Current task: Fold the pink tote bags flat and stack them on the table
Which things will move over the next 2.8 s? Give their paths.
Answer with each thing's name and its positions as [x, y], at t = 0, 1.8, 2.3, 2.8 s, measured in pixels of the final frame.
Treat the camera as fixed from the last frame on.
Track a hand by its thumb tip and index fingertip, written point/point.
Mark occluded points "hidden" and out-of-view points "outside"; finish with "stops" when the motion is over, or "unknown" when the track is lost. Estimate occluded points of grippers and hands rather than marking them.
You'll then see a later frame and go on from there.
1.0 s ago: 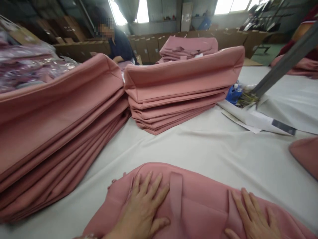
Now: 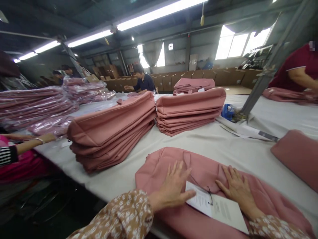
pink tote bag: [211, 196] [174, 159] [171, 157] [189, 174]
left hand: [192, 194]/[189, 168] [146, 158]/[145, 151] [145, 158]/[142, 149] [145, 157]/[144, 150]

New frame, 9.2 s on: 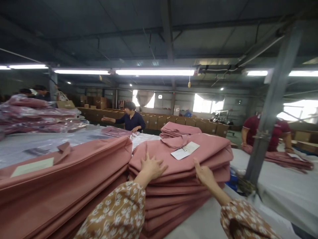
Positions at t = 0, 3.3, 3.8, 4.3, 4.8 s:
pink tote bag: [180, 154] [198, 165] stops

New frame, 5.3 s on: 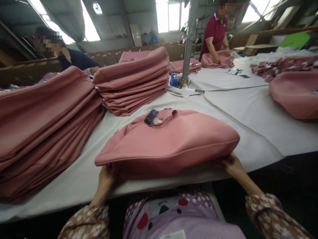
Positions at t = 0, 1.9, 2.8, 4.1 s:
pink tote bag: [168, 141] [159, 133] [159, 138] [147, 137]
left hand: [118, 161]/[116, 163] [168, 147]/[182, 141] [164, 149]/[181, 139] [206, 148]/[213, 142]
right hand: [215, 159]/[219, 154] [181, 159]/[172, 151] [215, 138]/[205, 120] [213, 134]/[215, 139]

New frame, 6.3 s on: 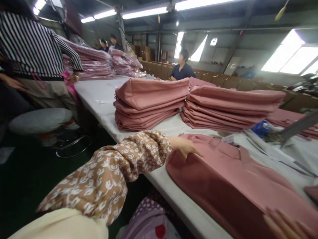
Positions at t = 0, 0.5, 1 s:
pink tote bag: [236, 186] [228, 168] [245, 183]
left hand: [184, 162]/[203, 159] [188, 176]/[199, 180] [188, 181]/[199, 177]

